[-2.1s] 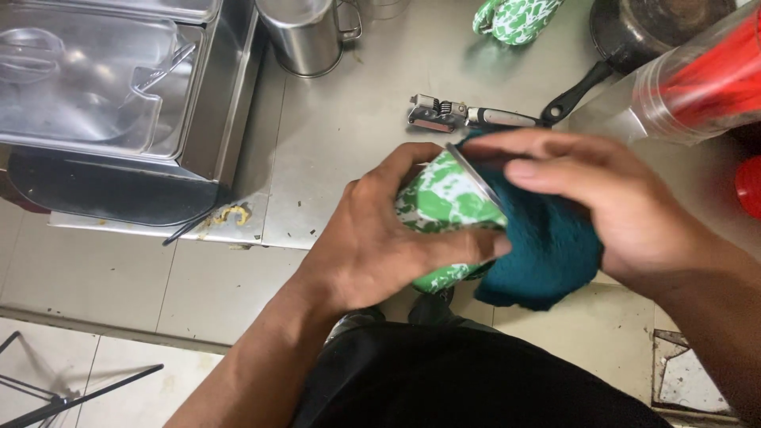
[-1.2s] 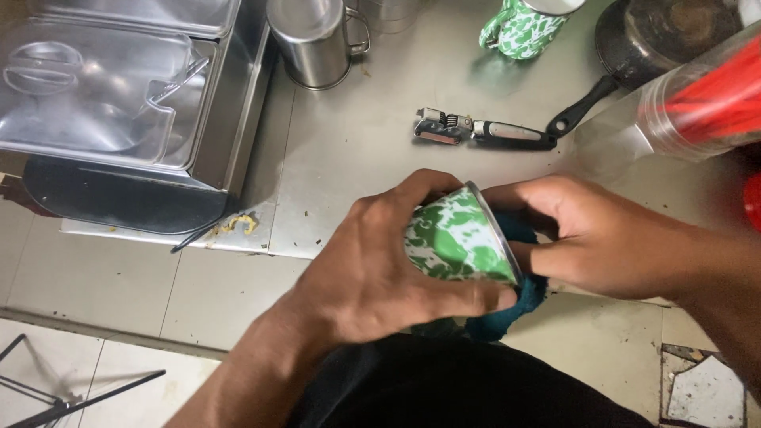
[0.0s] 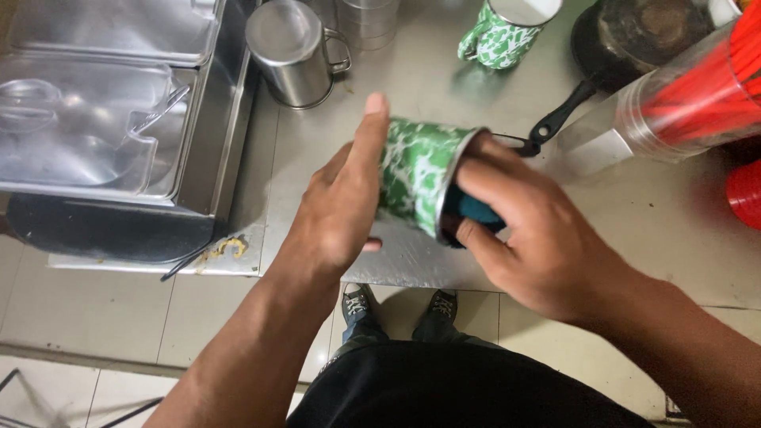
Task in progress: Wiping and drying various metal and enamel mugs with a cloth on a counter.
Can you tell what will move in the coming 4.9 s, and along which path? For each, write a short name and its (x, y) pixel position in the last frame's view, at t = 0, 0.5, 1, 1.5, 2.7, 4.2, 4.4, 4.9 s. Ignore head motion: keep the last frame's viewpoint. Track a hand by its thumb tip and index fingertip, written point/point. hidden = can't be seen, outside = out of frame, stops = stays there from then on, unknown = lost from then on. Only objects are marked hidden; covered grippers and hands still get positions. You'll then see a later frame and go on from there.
green and white marbled enamel mug: (426, 178) (430, 191) (429, 202) (449, 182) (455, 185) (424, 204) (410, 178) (394, 128)
teal cloth: (476, 210) (457, 269) (474, 249) (491, 244) (487, 256) (483, 258) (492, 217) (526, 143)
left hand: (371, 113)/(383, 149) (406, 157)/(387, 159) (426, 136)/(412, 189) (428, 149)/(433, 162) (481, 237)/(433, 122) (434, 168)/(411, 168) (406, 143)/(380, 148) (328, 77)/(398, 98)
right hand: (457, 229)/(434, 185) (466, 210)/(439, 180) (467, 238)/(441, 208) (485, 206)/(461, 177) (494, 197)/(464, 175) (462, 200)/(442, 187) (499, 158)/(467, 155) (599, 116)/(570, 87)

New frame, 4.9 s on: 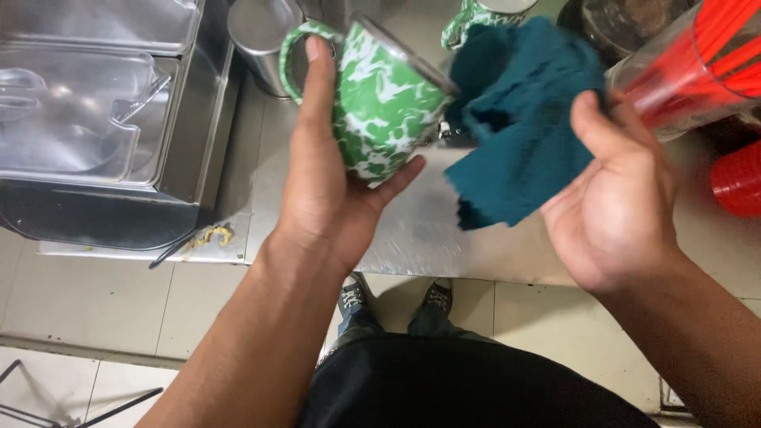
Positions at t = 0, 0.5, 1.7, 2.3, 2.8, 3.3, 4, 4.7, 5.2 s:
green and white marbled enamel mug: (383, 105) (496, 103) (457, 94) (518, 97) (496, 97) (459, 92) (499, 66) (507, 111) (402, 126)
teal cloth: (521, 119) (524, 189) (515, 145) (526, 196) (512, 177) (472, 178) (594, 80) (521, 223) (460, 177)
left hand: (310, 49)/(388, 75) (431, 59)/(411, 123) (461, 69)/(408, 125) (494, 89)/(418, 142) (479, 105)/(447, 156) (479, 104)/(430, 108) (501, 37)/(440, 91) (464, 100)/(455, 90) (412, 156)/(382, 160)
right hand: (596, 87)/(566, 58) (514, 131)/(517, 63) (522, 99)/(529, 76) (628, 34)/(517, 75) outside/(523, 38) (559, 60)/(468, 83) (595, 15)/(524, 17) (570, 60)/(493, 68) (454, 103)/(437, 60)

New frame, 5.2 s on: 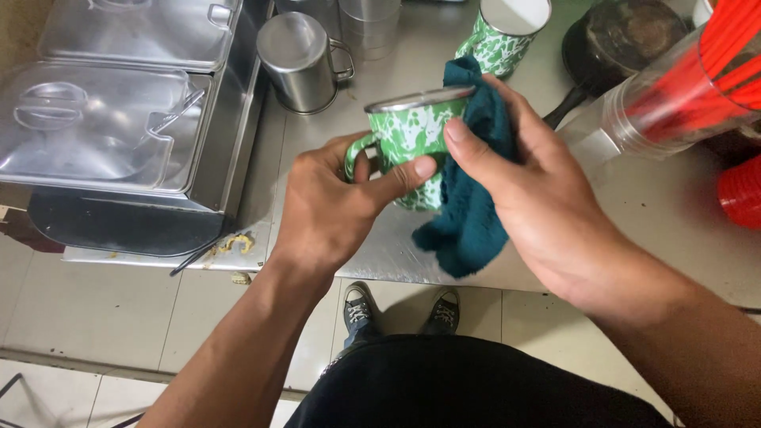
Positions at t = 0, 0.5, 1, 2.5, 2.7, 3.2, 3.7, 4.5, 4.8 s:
green and white marbled enamel mug: (419, 145) (452, 151) (428, 162) (348, 117) (306, 122) (296, 146) (309, 142) hidden hidden
teal cloth: (472, 190) (473, 227) (454, 223) (422, 201) (457, 185) (463, 189) (470, 183) (519, 183) (543, 180)
left hand: (429, 171)/(399, 176) (433, 170)/(379, 189) (415, 192)/(372, 205) (356, 163)/(305, 88) (324, 152)/(281, 81) (310, 168)/(293, 103) (299, 162)/(328, 111) (447, 97)/(431, 61) (435, 101)/(411, 61)
right hand: (469, 125)/(452, 89) (538, 67)/(454, 107) (478, 136)/(481, 98) (444, 132)/(425, 150) (488, 119)/(468, 138) (497, 129)/(480, 154) (501, 120)/(472, 142) (568, 114)/(523, 136) (591, 111)/(548, 132)

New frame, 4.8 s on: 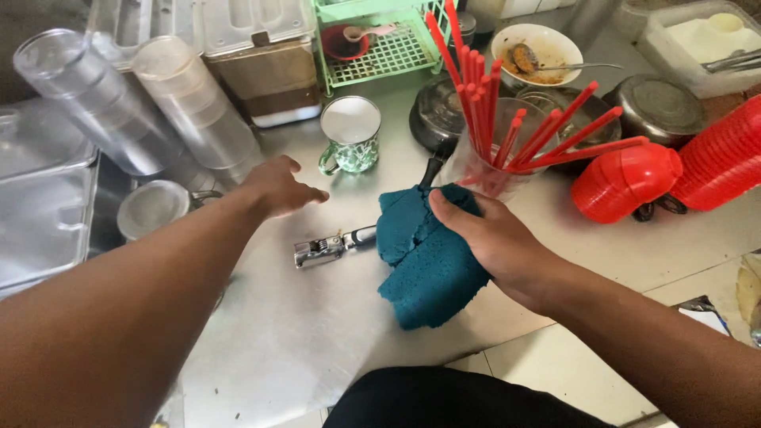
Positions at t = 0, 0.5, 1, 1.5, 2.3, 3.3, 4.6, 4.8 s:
green and white marbled enamel mug: (352, 136) (359, 135) (337, 155) (196, 257) (233, 362) (243, 312) (237, 393) (242, 361)
teal cloth: (428, 256) (423, 243) (412, 240) (366, 211) (383, 311) (383, 289) (330, 269) (351, 240)
left hand: (325, 198)/(293, 168) (352, 186)/(333, 178) (349, 187)/(314, 191) (279, 254)/(236, 238) (293, 351)/(264, 339) (293, 328)/(265, 324) (280, 279)/(329, 303) (253, 304)/(311, 267)
right hand: (437, 192)/(419, 209) (431, 178)/(414, 200) (426, 174)/(404, 199) (393, 148)/(386, 136) (326, 281)/(324, 246) (344, 241)/(353, 234) (341, 283)/(304, 246) (348, 267)/(323, 229)

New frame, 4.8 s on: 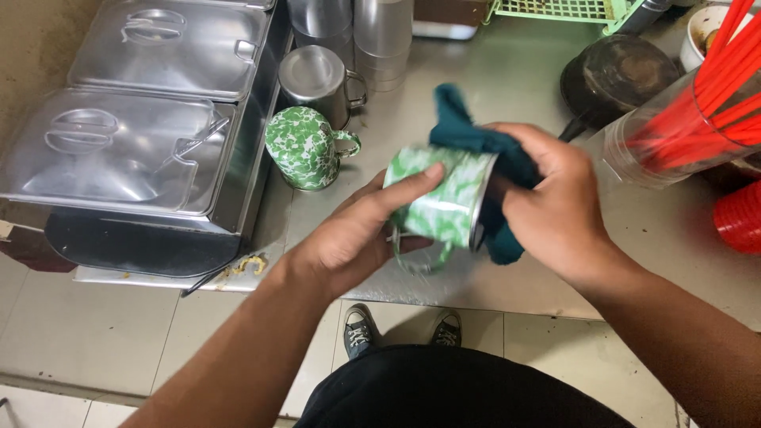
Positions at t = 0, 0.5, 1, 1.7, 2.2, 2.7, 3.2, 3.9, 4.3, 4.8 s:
green and white marbled enamel mug: (440, 196) (414, 151) (451, 147) (436, 159) (454, 159) (467, 193) (427, 132) (403, 155) (409, 172) (419, 161)
teal cloth: (493, 160) (494, 198) (463, 237) (505, 173) (485, 240) (495, 256) (472, 237) (455, 231) (472, 237) (478, 220)
left hand: (430, 166)/(450, 171) (394, 152)/(397, 164) (465, 164)/(443, 128) (449, 192)/(405, 141) (469, 172)/(414, 131) (478, 209)/(438, 151) (474, 118)/(377, 111) (448, 158)/(356, 119) (447, 172)/(361, 133) (448, 176)/(416, 155)
right hand: (477, 186)/(471, 141) (482, 190)/(485, 147) (509, 126)/(471, 113) (541, 107)/(498, 103) (534, 117)/(459, 147) (541, 112)/(470, 127) (502, 140)/(469, 136) (459, 189)/(449, 168) (467, 185)/(463, 176) (481, 169)/(470, 156)

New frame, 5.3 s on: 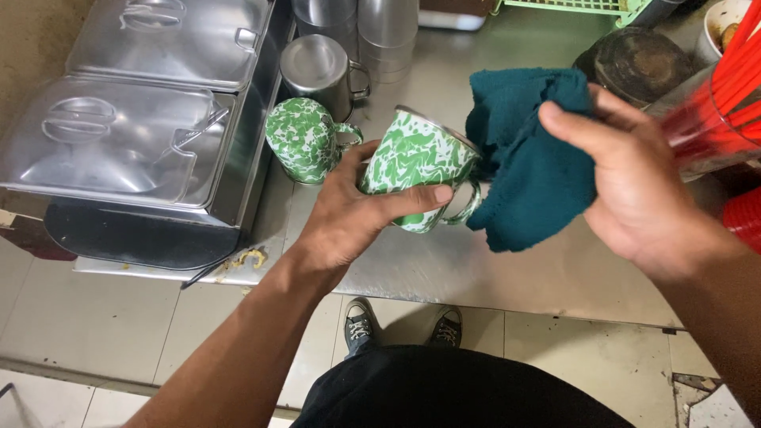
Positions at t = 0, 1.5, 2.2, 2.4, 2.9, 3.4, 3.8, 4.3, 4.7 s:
green and white marbled enamel mug: (416, 166) (456, 205) (395, 176) (435, 185) (462, 183) (464, 162) (471, 168) (451, 152) (440, 154)
teal cloth: (529, 160) (516, 274) (509, 184) (502, 220) (510, 246) (503, 246) (525, 174) (519, 172) (502, 198)
left hand: (439, 197)/(382, 154) (456, 200)/(422, 167) (361, 139)/(396, 166) (402, 137)/(428, 182) (497, 237)/(444, 192) (482, 183)/(453, 183) (430, 139)/(435, 171) (425, 136)/(431, 171) (424, 142)/(400, 186)
right hand: (547, 111)/(531, 92) (490, 195)/(463, 191) (548, 132)/(508, 133) (507, 140)/(477, 144) (495, 185)/(487, 171) (508, 179)/(497, 175) (554, 104)/(515, 103) (508, 129)/(506, 101) (541, 125)/(486, 145)

